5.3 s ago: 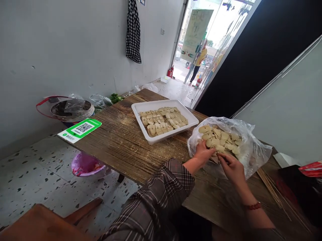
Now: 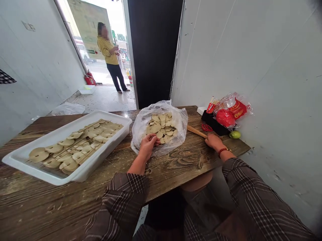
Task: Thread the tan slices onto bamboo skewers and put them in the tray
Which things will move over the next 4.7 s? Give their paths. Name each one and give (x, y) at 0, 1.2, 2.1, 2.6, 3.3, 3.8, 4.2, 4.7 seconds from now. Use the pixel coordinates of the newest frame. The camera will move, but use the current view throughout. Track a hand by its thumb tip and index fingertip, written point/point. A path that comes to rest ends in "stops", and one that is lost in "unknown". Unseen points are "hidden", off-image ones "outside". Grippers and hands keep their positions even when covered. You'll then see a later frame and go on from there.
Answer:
bundle of bamboo skewers: (199, 133) hidden hidden (163, 137) (175, 134) (201, 130) (203, 132) (203, 132)
single bamboo skewer: hidden hidden hidden hidden (152, 136) (147, 134) (152, 136) (167, 128)
left hand: (159, 136)/(156, 136) (160, 136)/(158, 136) (157, 135)/(159, 135) (159, 136)/(159, 140) (150, 131)/(148, 134) (149, 131)/(148, 134) (154, 132)/(153, 135) (151, 135)/(150, 134)

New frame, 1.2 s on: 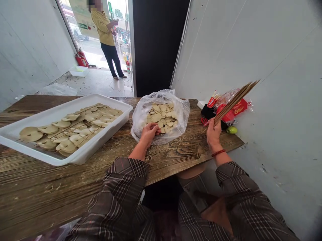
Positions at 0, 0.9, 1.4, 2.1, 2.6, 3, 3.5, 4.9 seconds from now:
bundle of bamboo skewers: hidden hidden (165, 126) (176, 125) (200, 123) (202, 125) stops
single bamboo skewer: hidden hidden hidden (153, 125) (148, 122) (153, 125) (167, 118) (167, 125)
single bamboo skewer: hidden hidden hidden hidden hidden hidden (151, 120) (160, 123)
left hand: (160, 126)/(158, 126) (159, 124)/(160, 125) (160, 125)/(159, 129) (151, 119)/(149, 123) (150, 119)/(149, 122) (155, 121)/(154, 124) (152, 124)/(151, 123) (155, 126)/(153, 125)

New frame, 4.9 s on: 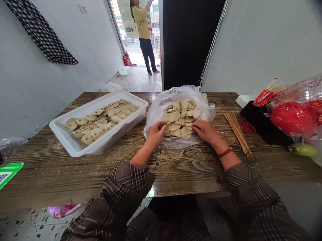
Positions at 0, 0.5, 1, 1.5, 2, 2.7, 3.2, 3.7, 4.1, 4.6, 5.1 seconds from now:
single bamboo skewer: (184, 125) (207, 127) (194, 116) (202, 111) (213, 106) (194, 135) (195, 134) (196, 137) (190, 141) (190, 144) (190, 145)
single bamboo skewer: (174, 124) (195, 129) (220, 136) stops
tan slice: hidden hidden hidden hidden hidden hidden hidden (166, 117) (163, 120) (162, 125) (162, 127)
left hand: (168, 126)/(168, 124) (168, 125)/(168, 124) (176, 129)/(175, 127) (209, 150)/(211, 148) (182, 130)/(184, 129) (171, 122)/(170, 117) (169, 118)/(171, 116) (165, 117)/(163, 115) (162, 124)/(160, 119) (160, 126)/(160, 122) (158, 130)/(160, 128)
right hand: (193, 127)/(191, 128) (206, 127)/(204, 129) (198, 120)/(196, 120) (204, 116)/(200, 115) (219, 113)/(212, 112) (189, 115)/(186, 116) (189, 115)/(186, 116) (187, 117)/(184, 118) (179, 125)/(175, 125) (178, 127)/(174, 128) (178, 127)/(174, 128)

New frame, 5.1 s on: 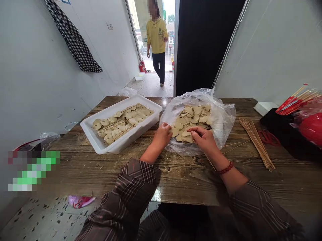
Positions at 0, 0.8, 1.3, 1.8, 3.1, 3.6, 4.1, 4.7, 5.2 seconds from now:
single bamboo skewer: (203, 151) (200, 153) (197, 152) stops
tan slice: (175, 131) (171, 123) (171, 124) (172, 124) (174, 124) (175, 124) (175, 124) stops
left hand: (170, 133)/(172, 132) (170, 123)/(167, 123) (169, 123)/(168, 122) (171, 124)/(170, 123) (174, 125)/(172, 124) (174, 125)/(171, 124) (174, 125)/(171, 124) (175, 126)/(172, 126) (176, 126)/(174, 125)
right hand: (191, 132)/(187, 133) (188, 137)/(182, 134) (184, 140)/(178, 138) stops

